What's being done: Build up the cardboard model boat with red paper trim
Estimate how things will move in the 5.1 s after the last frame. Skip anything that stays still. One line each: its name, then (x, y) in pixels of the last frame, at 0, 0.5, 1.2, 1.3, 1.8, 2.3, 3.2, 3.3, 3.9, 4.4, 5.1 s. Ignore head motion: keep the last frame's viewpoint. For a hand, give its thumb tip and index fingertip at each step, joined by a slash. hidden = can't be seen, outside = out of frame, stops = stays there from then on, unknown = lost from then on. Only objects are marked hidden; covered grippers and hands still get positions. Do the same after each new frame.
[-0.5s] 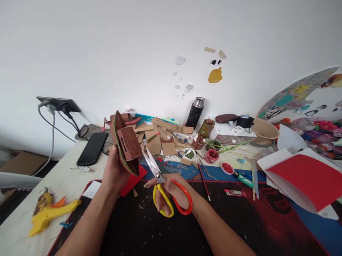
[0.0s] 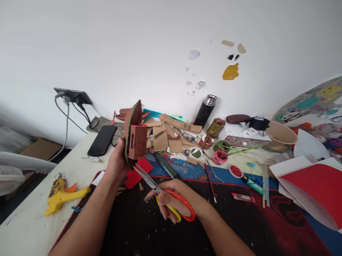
brown cardboard model boat with green hull: (134, 137) (143, 140) (148, 145) (148, 145) (150, 146) stops
left hand: (122, 135)/(132, 136) (131, 141)/(139, 139) (137, 144)/(142, 145) (138, 144)/(142, 145) (139, 144)/(142, 148) (140, 146)/(143, 147) stops
right hand: (155, 194)/(144, 204) (150, 194)/(143, 202) (148, 194)/(150, 202) (148, 194)/(151, 202) (147, 195)/(153, 202) (145, 197)/(156, 202) (143, 203)/(155, 204) (143, 204)/(155, 204) (144, 206)/(152, 207) (152, 212)/(146, 204) (144, 204)/(157, 203)

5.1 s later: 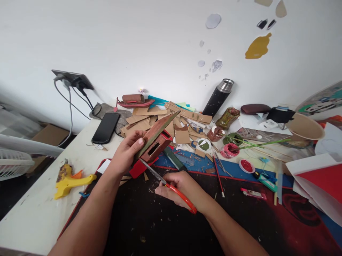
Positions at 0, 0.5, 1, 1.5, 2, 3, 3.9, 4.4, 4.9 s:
brown cardboard model boat with green hull: (155, 138) (156, 138) (153, 137) (135, 124) (144, 142) (156, 151) (142, 149) (150, 138) (154, 136)
scissors with orange and yellow handles: (167, 185) (166, 188) (163, 193) (178, 168) (191, 158) (193, 159) (198, 157) stops
left hand: (146, 138)/(147, 139) (147, 138)/(148, 139) (142, 136)/(145, 137) (139, 138)/(139, 128) (168, 158)/(163, 153) (177, 163)/(171, 158) (172, 157)/(163, 152) (167, 151)/(158, 142) (147, 137)/(153, 133)
right hand: (150, 196)/(163, 195) (152, 204)/(155, 198) (160, 220)/(150, 202) (168, 170)/(165, 170) (180, 154)/(179, 155) (181, 152)/(183, 156) (188, 150)/(188, 155) (190, 149)/(189, 151) (190, 148)/(186, 151)

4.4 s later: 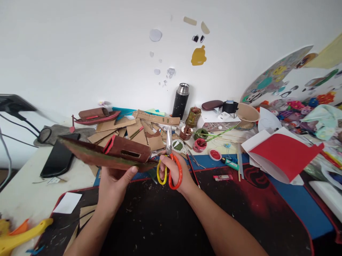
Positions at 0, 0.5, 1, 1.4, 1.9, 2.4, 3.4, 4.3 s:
brown cardboard model boat with green hull: (115, 154) (122, 151) (138, 157) (142, 160) (145, 161) (145, 161) (142, 159) (123, 163)
left hand: (136, 163)/(127, 155) (112, 154)/(120, 148) (130, 159)/(136, 155) (136, 163)/(139, 158) (137, 159)/(144, 148) (140, 162)/(146, 153) (140, 163)/(144, 155) (145, 172)/(139, 154)
right hand: (159, 154)/(161, 156) (158, 154)/(159, 157) (159, 155)/(159, 160) (155, 159)/(157, 163) (159, 157)/(161, 160) (158, 156)/(160, 159) (158, 158)/(162, 163) (162, 155)/(163, 166)

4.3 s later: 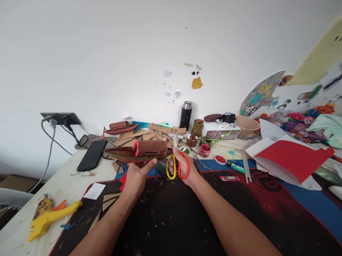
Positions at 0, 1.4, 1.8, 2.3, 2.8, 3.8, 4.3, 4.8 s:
brown cardboard model boat with green hull: (143, 151) (156, 173) (133, 148) (128, 146) (137, 149) (140, 149) (137, 151) (152, 146)
scissors with orange and yellow handles: (177, 152) (183, 150) (189, 147) (175, 156) (183, 168) (174, 182) stops
left hand: (159, 158)/(154, 149) (155, 161)/(156, 161) (131, 149)/(139, 146) (127, 148)/(133, 143) (135, 153)/(141, 146) (138, 151)/(144, 148) (140, 150)/(139, 147) (142, 149)/(142, 147)
right hand: (171, 148)/(173, 161) (174, 146)/(177, 153) (184, 139)/(183, 148) (166, 153)/(171, 161) (171, 172)/(178, 171) (176, 180)/(177, 176) (157, 158)/(158, 153) (172, 144)/(170, 149)

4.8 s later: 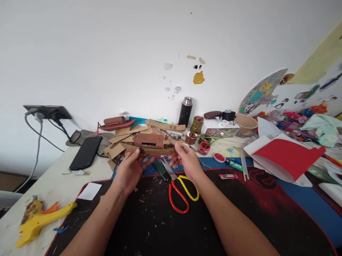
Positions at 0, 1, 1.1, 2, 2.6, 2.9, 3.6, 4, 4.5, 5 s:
brown cardboard model boat with green hull: (152, 144) (159, 147) (159, 147) (159, 145) (163, 147) (160, 145) (165, 147) (167, 146) stops
left hand: (141, 148)/(142, 146) (144, 149)/(147, 147) (144, 150)/(147, 147) (143, 147)/(146, 144) (149, 151)/(151, 144) (148, 149)/(149, 143) (156, 155)/(153, 144) stops
right hand: (173, 143)/(170, 147) (179, 139)/(178, 148) (179, 138)/(178, 148) (174, 142)/(173, 150) (174, 142)/(174, 150) (172, 143)/(169, 149) (173, 141)/(171, 153) (175, 140)/(172, 152) (170, 144)/(167, 157) (171, 145)/(169, 155)

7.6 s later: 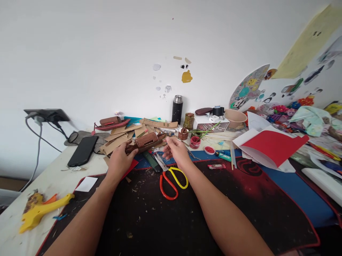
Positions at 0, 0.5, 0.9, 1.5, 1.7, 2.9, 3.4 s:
small notched piece of red paper: (131, 166) (131, 166) (131, 166) (124, 169) (124, 169) (149, 164) (147, 165)
left hand: (136, 149)/(132, 141) (136, 147)/(131, 140) (131, 142)/(126, 137) (129, 164)/(121, 162) (129, 167)/(122, 162) (150, 158)/(147, 140) (151, 154)/(146, 157)
right hand: (165, 135)/(163, 142) (163, 137)/(163, 145) (162, 137)/(163, 145) (160, 139)/(162, 146) (159, 140)/(161, 147) (151, 150)/(153, 154) (150, 152)/(151, 156)

